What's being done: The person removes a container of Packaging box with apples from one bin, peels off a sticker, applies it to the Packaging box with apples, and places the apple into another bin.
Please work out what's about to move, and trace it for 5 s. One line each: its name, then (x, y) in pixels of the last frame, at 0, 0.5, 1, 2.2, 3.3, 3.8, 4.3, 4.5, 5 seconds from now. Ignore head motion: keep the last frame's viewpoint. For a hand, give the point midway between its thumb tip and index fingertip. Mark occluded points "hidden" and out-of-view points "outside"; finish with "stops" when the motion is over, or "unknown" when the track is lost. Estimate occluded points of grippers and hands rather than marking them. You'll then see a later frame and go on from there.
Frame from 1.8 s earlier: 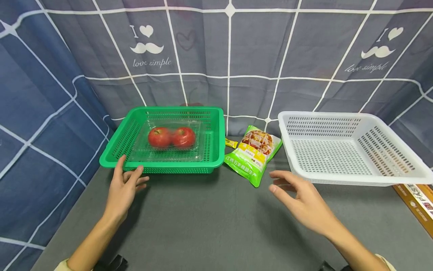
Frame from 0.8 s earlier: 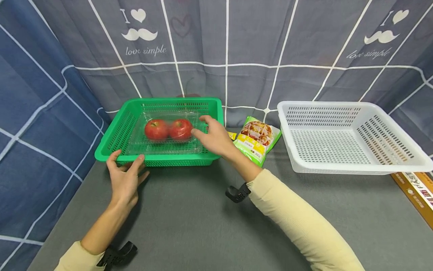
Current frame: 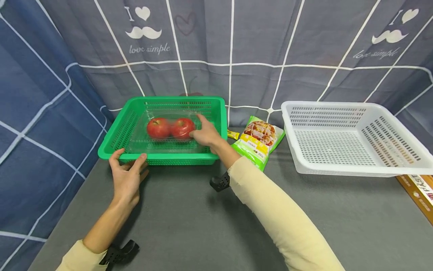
clear plastic box with two apples: (169, 131) (169, 132) (169, 132) (170, 122) (191, 154) (233, 187) (251, 213) (254, 213) (257, 203)
right hand: (190, 123) (190, 123) (187, 126) (198, 114) (232, 148) (277, 181) (296, 204) (297, 208) (295, 199)

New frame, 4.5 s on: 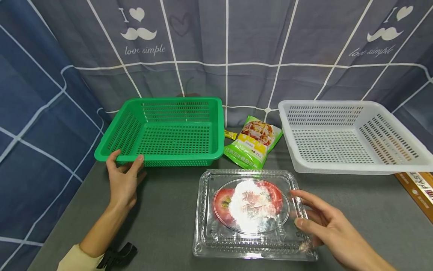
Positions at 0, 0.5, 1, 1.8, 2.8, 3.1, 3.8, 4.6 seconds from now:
clear plastic box with two apples: (252, 213) (255, 203) stops
white backing strip of fruit stickers: hidden hidden hidden hidden (247, 264) (247, 264) (244, 270) (256, 267)
fruit label sticker: hidden hidden hidden hidden (165, 254) (164, 254) (162, 263) (174, 264)
left hand: (125, 153) (125, 153) (130, 158) (182, 226) (172, 268) (171, 263) (168, 264) (162, 259)
right hand: (295, 207) (293, 198) (293, 197) outside (225, 265) (222, 266) (191, 266) (175, 270)

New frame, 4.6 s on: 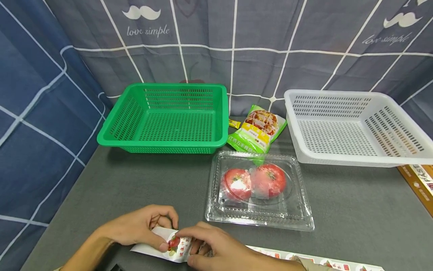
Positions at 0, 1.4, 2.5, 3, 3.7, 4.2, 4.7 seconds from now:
white backing strip of fruit stickers: (256, 251) (263, 254) (277, 256) (266, 252) (273, 253) (241, 260) (249, 256)
fruit label sticker: (178, 247) (187, 253) (185, 259) (188, 261) (198, 264) (210, 249) (249, 201)
left hand: (167, 242) (173, 246) (175, 249) (172, 248) (171, 244) (170, 247) (161, 243)
right hand: (179, 252) (183, 253) (187, 257) (192, 259) (203, 261) (218, 242) (258, 198)

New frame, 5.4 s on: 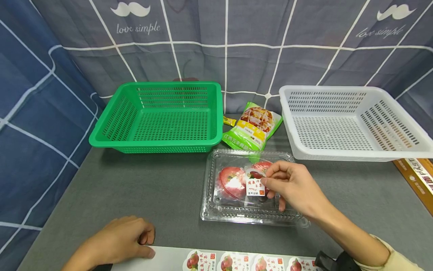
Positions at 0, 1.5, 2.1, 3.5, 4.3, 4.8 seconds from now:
left hand: (148, 255) (247, 182) (247, 184) (246, 184) (247, 196) (248, 194)
right hand: (263, 184) (262, 178) (260, 182) (261, 183) (267, 195) (260, 192)

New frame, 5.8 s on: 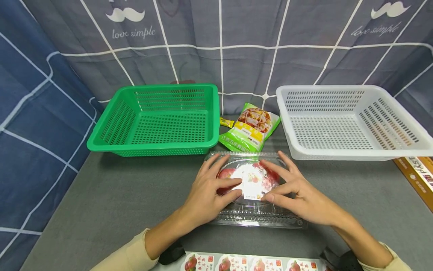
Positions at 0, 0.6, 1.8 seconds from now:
left hand: (241, 188) (221, 177) unknown
right hand: (265, 201) (261, 188) unknown

